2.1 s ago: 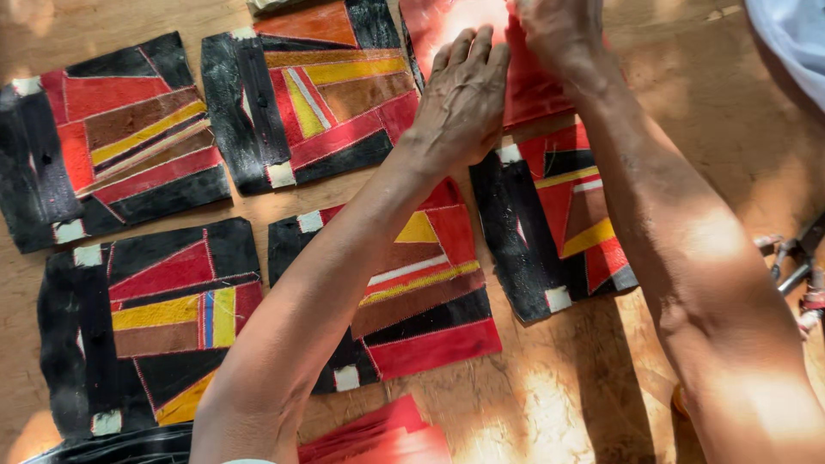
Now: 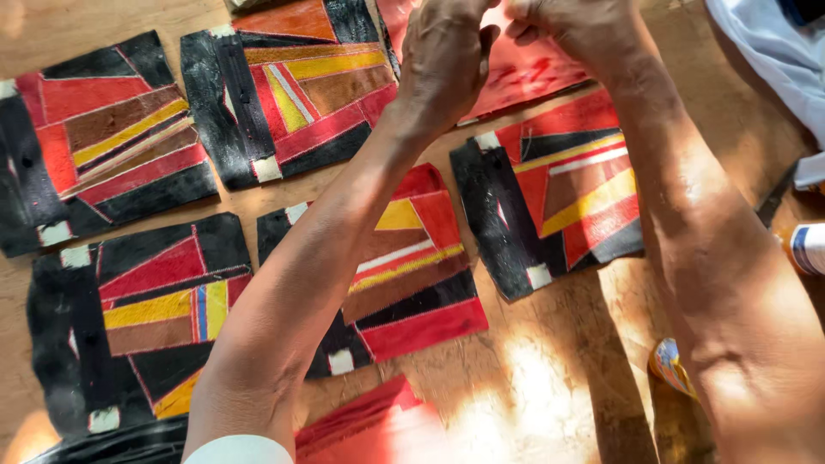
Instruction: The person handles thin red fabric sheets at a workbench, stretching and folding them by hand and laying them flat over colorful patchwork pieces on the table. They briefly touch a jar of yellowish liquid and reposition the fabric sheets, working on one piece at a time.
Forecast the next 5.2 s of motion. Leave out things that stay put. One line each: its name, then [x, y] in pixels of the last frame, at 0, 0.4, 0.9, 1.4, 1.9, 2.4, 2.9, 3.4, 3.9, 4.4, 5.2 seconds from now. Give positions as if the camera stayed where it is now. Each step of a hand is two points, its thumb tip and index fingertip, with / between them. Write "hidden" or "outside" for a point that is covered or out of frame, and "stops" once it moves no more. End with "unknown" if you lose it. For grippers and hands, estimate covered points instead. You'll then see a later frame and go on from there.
thin red fabric sheet: [387, 441] [387, 441] [387, 441] [387, 441] [387, 441] [387, 441] [375, 463] outside outside [542, 447] outside
left hand: [500, 23]/outside [513, 63]/[515, 75] [499, 232]/[485, 230] [398, 391]/[391, 401] outside outside/[331, 453] outside/[345, 463] outside outside outside outside
right hand: outside [551, 74]/[535, 73] [559, 224]/[556, 173] [443, 399]/[444, 345] [418, 390]/[413, 347] [426, 450]/[413, 390] outside/[408, 459] outside outside outside outside

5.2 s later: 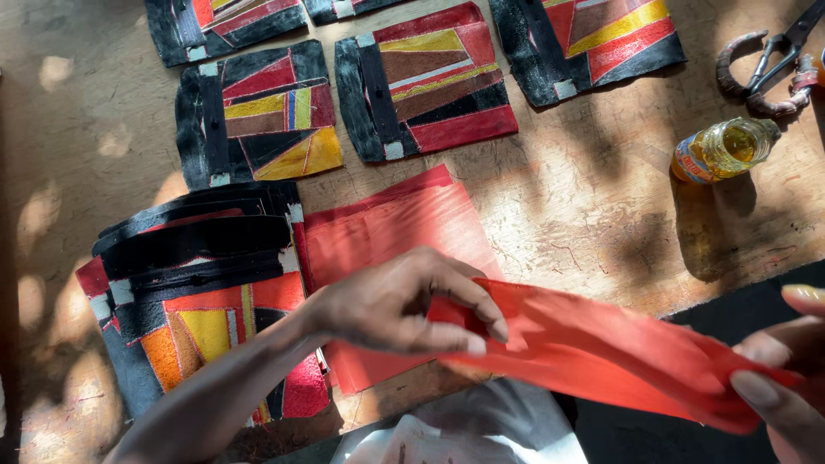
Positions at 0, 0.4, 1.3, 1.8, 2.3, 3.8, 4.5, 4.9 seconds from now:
thin red fabric sheet: [606, 354] [626, 303] [586, 241] [589, 254] [601, 256] [591, 247] [592, 254] [594, 254]
glass jar of yellowish glue: [719, 151] [719, 151] [719, 151] [719, 151] [723, 153] [737, 212] stops
left hand: [473, 357]/[503, 337] [522, 302]/[570, 257] [540, 213]/[568, 179] [540, 222]/[568, 190] [541, 222]/[565, 191] stops
right hand: [749, 365]/[794, 310] [767, 367]/[803, 331] [690, 290]/[721, 270] [707, 303]/[765, 278] [677, 174]/[805, 126] [642, 243]/[679, 202] [747, 296]/[799, 222] [719, 279]/[738, 224]

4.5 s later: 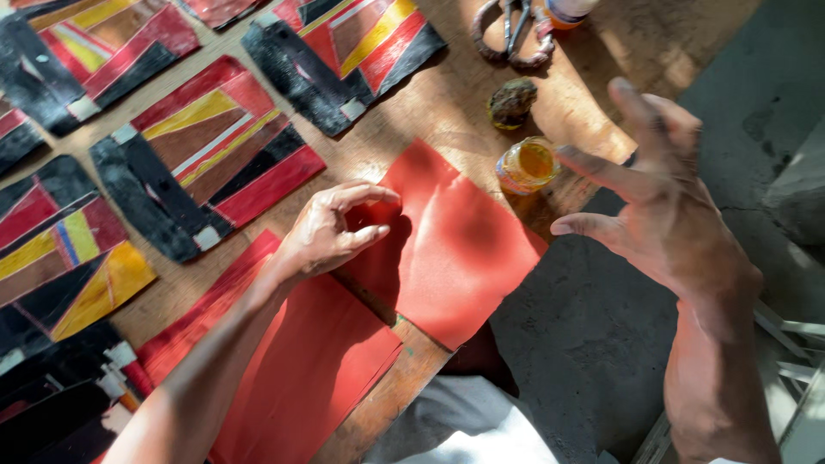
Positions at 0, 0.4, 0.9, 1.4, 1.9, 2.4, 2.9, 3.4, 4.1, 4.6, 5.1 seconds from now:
right hand: [559, 235]/[564, 161] [542, 224]/[537, 172] [555, 218]/[545, 150] [569, 231]/[586, 189] [548, 318]/[546, 243] [543, 327]/[528, 282] [521, 344]/[504, 315] [504, 364]/[481, 327] [504, 376]/[460, 344] [532, 346]/[496, 304] [514, 378]/[462, 341]

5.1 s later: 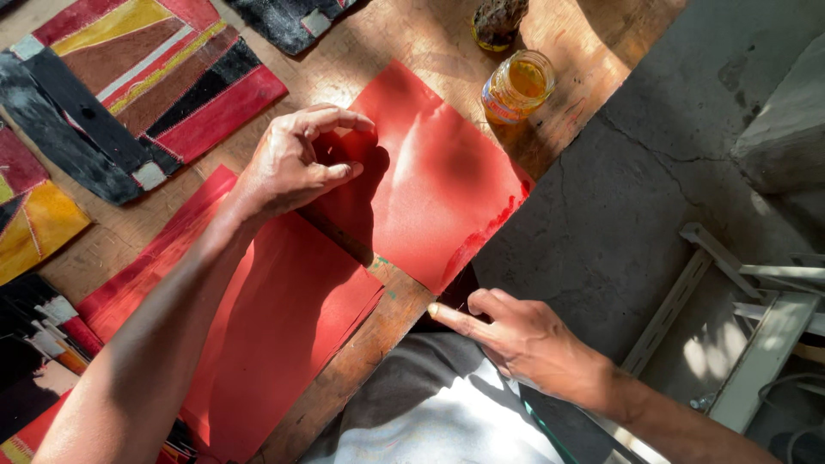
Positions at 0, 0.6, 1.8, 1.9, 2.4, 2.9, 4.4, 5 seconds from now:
right hand: [497, 320]/[444, 283] [573, 208]/[529, 178] [528, 149]/[516, 94] [540, 147]/[528, 80] [566, 159]/[588, 100] [524, 258]/[509, 181] [476, 305]/[439, 257] [480, 310]/[439, 263]

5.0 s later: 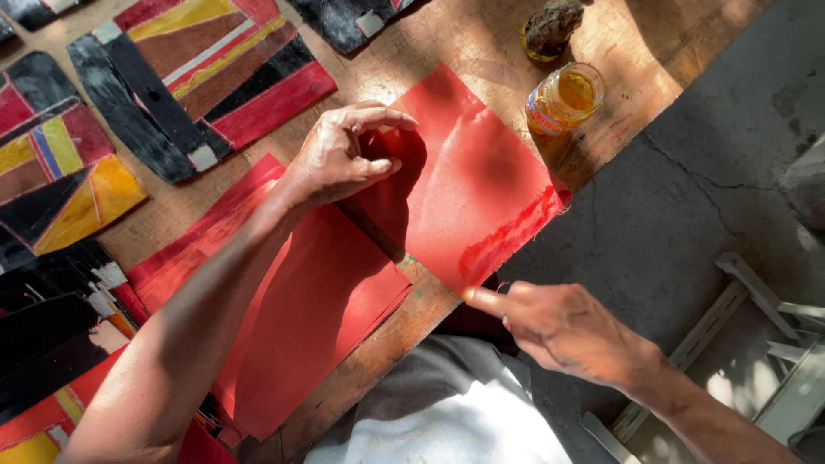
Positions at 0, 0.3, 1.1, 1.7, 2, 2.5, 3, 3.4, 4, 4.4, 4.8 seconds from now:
thin red fabric sheet: [459, 180] [459, 183] [455, 185] [450, 185] [451, 185] [449, 184] [450, 185] [450, 198] [451, 190] [517, 42] [464, 177]
glass jar of yellowish glue: [563, 99] [563, 99] [563, 99] [563, 99] [563, 99] [563, 99] [563, 99] [563, 99] [588, 65] [604, 54] [603, 60]
left hand: [394, 167]/[410, 126] [393, 167]/[409, 127] [391, 170]/[407, 131] [391, 168]/[408, 128] [391, 168]/[409, 128] [391, 170]/[408, 128] [394, 164]/[404, 125] [386, 178]/[421, 147] [459, 189]/[478, 95] [524, 89]/outside [455, 236]/[407, 179]
right hand: [506, 318]/[470, 268] [498, 320]/[462, 275] [551, 261]/[533, 214] [565, 260]/[524, 217] [555, 271]/[506, 231] [602, 230]/[574, 179] [553, 267]/[502, 222] [522, 315]/[499, 271] [554, 81]/[626, 13] [580, 77]/[650, 10] [575, 80]/[650, 14]

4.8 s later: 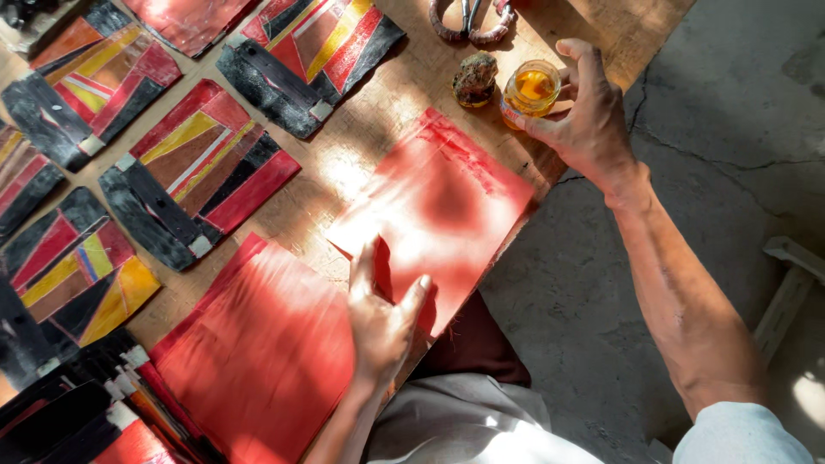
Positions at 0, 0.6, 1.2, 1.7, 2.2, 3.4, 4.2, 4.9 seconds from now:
thin red fabric sheet: [432, 219] [425, 222] [425, 222] [425, 222] [425, 222] [438, 227] [424, 235] [424, 233]
glass jar of yellowish glue: [531, 94] [547, 105] [538, 107] [519, 128] stops
left hand: [425, 276]/[376, 232] [469, 221]/[455, 194] [595, 298]/[615, 277] [540, 247]/[556, 218] [400, 274]/[379, 257] [421, 289]/[394, 236] [404, 300]/[370, 234] [402, 301]/[374, 231]
right hand: [514, 114]/[562, 47] [531, 132]/[593, 43] [528, 129]/[579, 48] [506, 157]/[546, 77] [548, 185]/[550, 114] [598, 169]/[615, 125] [537, 306]/[520, 267] [503, 346]/[469, 297]

